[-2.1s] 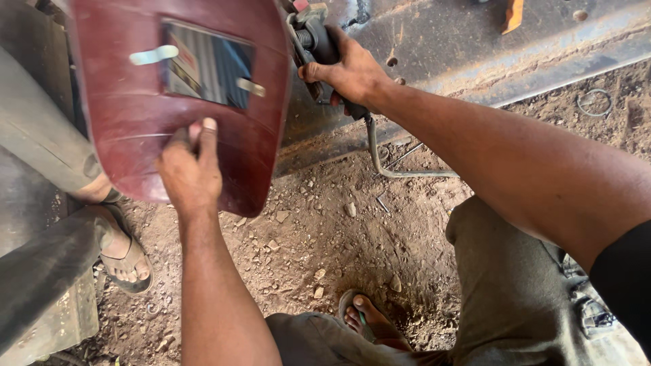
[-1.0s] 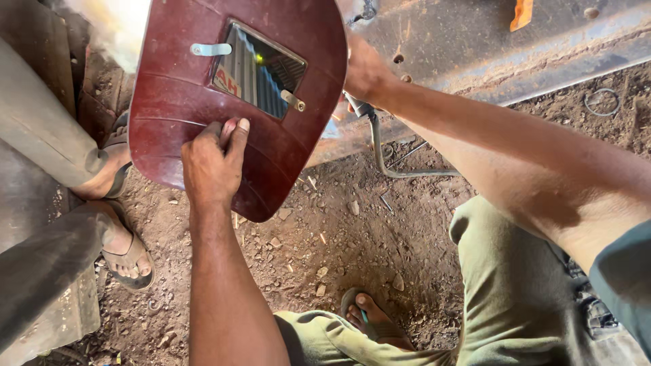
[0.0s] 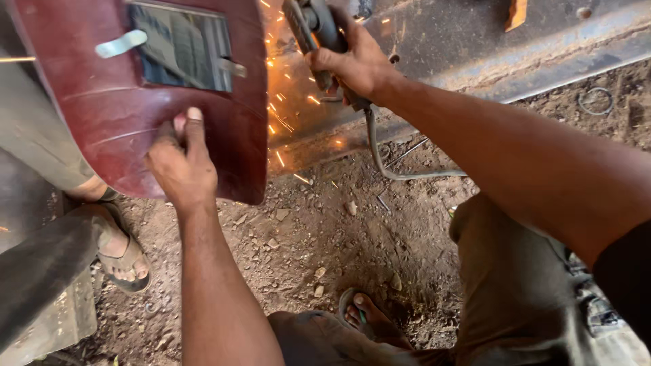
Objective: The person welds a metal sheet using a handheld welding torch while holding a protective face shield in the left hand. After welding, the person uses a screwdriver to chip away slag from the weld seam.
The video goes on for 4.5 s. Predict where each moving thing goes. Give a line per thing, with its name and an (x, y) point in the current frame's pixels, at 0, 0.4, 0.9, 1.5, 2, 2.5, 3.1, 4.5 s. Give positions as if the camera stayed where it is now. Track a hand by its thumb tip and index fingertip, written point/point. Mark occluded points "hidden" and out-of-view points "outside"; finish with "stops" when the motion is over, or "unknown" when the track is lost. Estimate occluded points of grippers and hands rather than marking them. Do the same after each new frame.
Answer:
maroon welding face shield: (158, 81) (127, 84) (173, 85) (229, 98) (228, 98) (227, 96) (226, 96) (129, 79)
black welding electrode holder with cable: (328, 41) (325, 44) (321, 49) (350, 107) (347, 105) (347, 106) (346, 108) (376, 19)
left hand: (192, 110)/(195, 129) (171, 110)/(174, 142) (202, 115)/(197, 127) (235, 123)/(225, 139) (235, 121)/(226, 138) (234, 120)/(224, 136) (232, 121)/(224, 136) (169, 104)/(177, 134)
right hand: (313, 63)/(331, 10) (304, 64)/(330, 13) (298, 71)/(328, 21) (313, 67)/(315, 60) (310, 66)/(310, 52) (322, 48)/(308, 38) (310, 64)/(312, 60) (354, 20)/(366, 3)

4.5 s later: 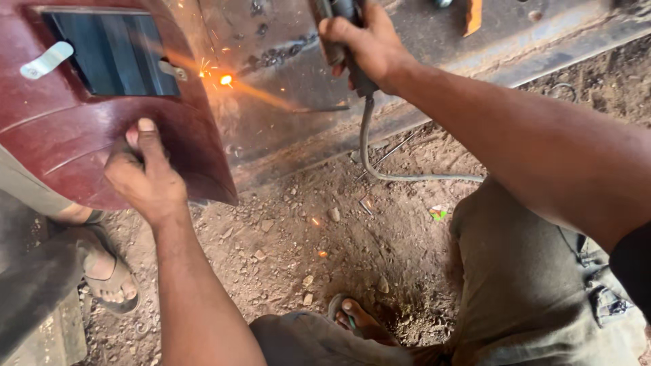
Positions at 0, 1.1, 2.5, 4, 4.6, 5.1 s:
maroon welding face shield: (104, 97) (112, 102) (102, 102) (116, 82) (122, 85) (117, 87)
black welding electrode holder with cable: (346, 25) (365, 15) (333, 22) outside (386, 4) (360, 22)
left hand: (146, 119)/(157, 148) (149, 123)/(162, 151) (143, 119)/(158, 146) (149, 105)/(166, 129) (157, 106)/(172, 130) (152, 109)/(167, 132)
right hand: (324, 27)/(335, 10) (341, 25)/outside (317, 12)/(334, 7) outside outside (327, 33)/(359, 31)

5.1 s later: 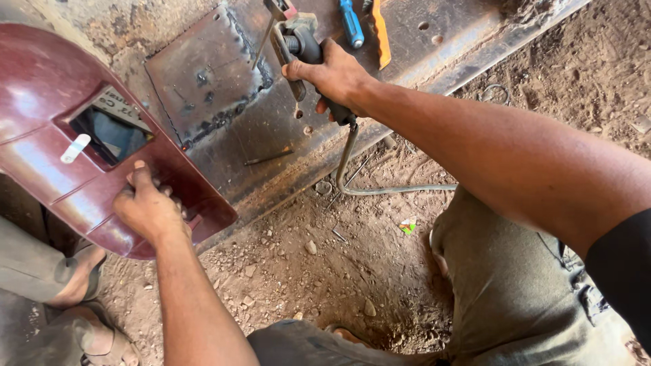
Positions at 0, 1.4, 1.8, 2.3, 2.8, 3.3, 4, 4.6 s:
maroon welding face shield: (104, 147) (68, 163) (73, 156) (93, 149) (104, 148) (128, 140) (143, 134) (147, 133)
black welding electrode holder with cable: (310, 56) (266, 70) (290, 53) (328, 44) (314, 54) (304, 64) stops
left hand: (139, 162)/(155, 181) (108, 174)/(131, 195) (113, 174)/(136, 197) (126, 166)/(146, 191) (142, 167)/(156, 184) (162, 163)/(170, 186) (174, 159)/(179, 180) (179, 161)/(185, 179)
right hand: (284, 69)/(311, 63) (249, 73)/(264, 66) (273, 59)/(288, 50) (306, 52)/(323, 39) (294, 72)/(318, 60) (286, 82)/(313, 71) stops

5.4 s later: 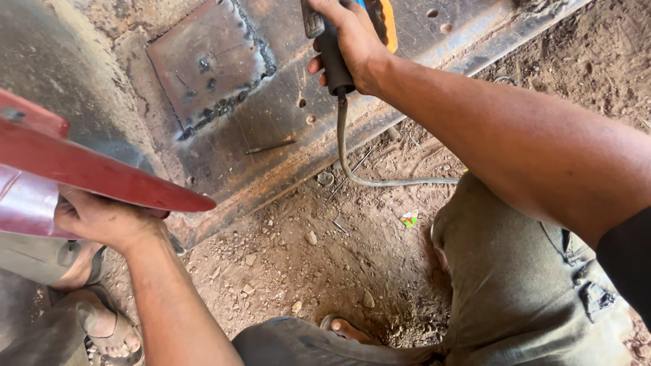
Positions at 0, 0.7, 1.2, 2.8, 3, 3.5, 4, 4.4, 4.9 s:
maroon welding face shield: (66, 175) (68, 175) (99, 159) (131, 110) (121, 105) (98, 127) (76, 119) (57, 126) (59, 135)
black welding electrode holder with cable: (328, 30) (315, 35) outside outside (443, 10) stops
blue-handled screwdriver: (361, 4) (361, 4) (361, 4) (361, 4) (361, 4) outside (289, 13) (201, 46) (192, 50)
left hand: (57, 177)/(83, 186) (57, 173)/(93, 179) (86, 144)/(124, 164) (149, 121)/(169, 138) (147, 127)/(171, 145) (138, 155)/(160, 171) (111, 145)/(135, 174) (93, 149)/(122, 177) (99, 151)/(128, 178)
right hand: (315, 3)/(327, 6) (297, 22)/(310, 11) outside (400, 8)/outside (360, 37)/(354, 21) (369, 5)/(374, 16) unknown

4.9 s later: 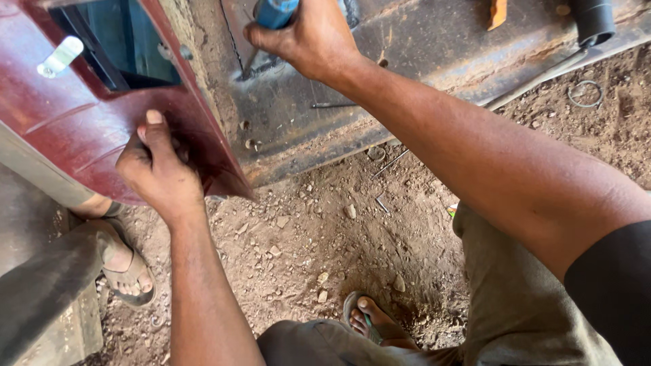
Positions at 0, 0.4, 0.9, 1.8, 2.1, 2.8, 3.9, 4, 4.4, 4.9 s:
maroon welding face shield: (112, 91) (124, 93) (134, 89) (143, 90) (167, 91) (156, 88) (148, 90) stops
blue-handled screwdriver: (267, 22) (274, 27) (275, 20) (294, 16) (299, 12) (312, 3) (332, 3) outside outside (314, 13)
left hand: (150, 114)/(175, 145) (161, 114)/(182, 149) (168, 112)/(185, 149) (179, 111)/(192, 147) (196, 115)/(197, 143) (186, 113)/(191, 139) (184, 114)/(188, 145) stops
right hand: (256, 41)/(271, 3) (256, 25)/(270, 14) (263, 10)/outside outside/(306, 10) unknown

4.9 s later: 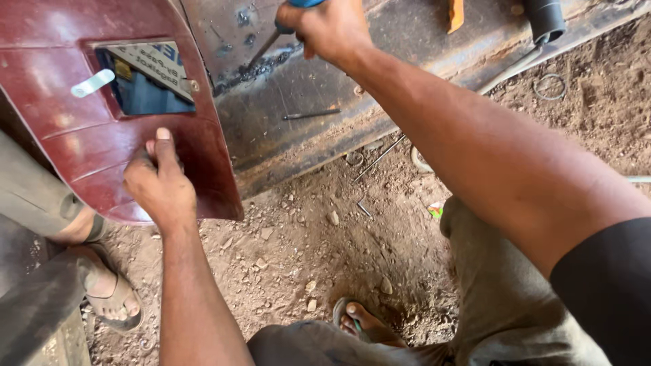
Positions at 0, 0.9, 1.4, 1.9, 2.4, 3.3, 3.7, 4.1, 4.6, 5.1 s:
maroon welding face shield: (124, 110) (127, 109) (123, 105) (115, 113) (118, 115) (109, 113) (114, 113) (112, 111) (116, 109) (108, 112)
blue-handled screwdriver: (283, 26) (329, 16) (376, 5) (309, 26) (293, 26) (303, 20) (283, 42) (276, 31) (281, 19) (266, 28)
right hand: (283, 9)/(289, 13) outside/(352, 14) outside/(379, 6) (327, 12)/(324, 32) (310, 6)/(311, 20) (297, 14)/(303, 15) (276, 34)/(285, 31) (283, 15)/(290, 18) (276, 11)/(287, 22) (274, 11)/(285, 29)

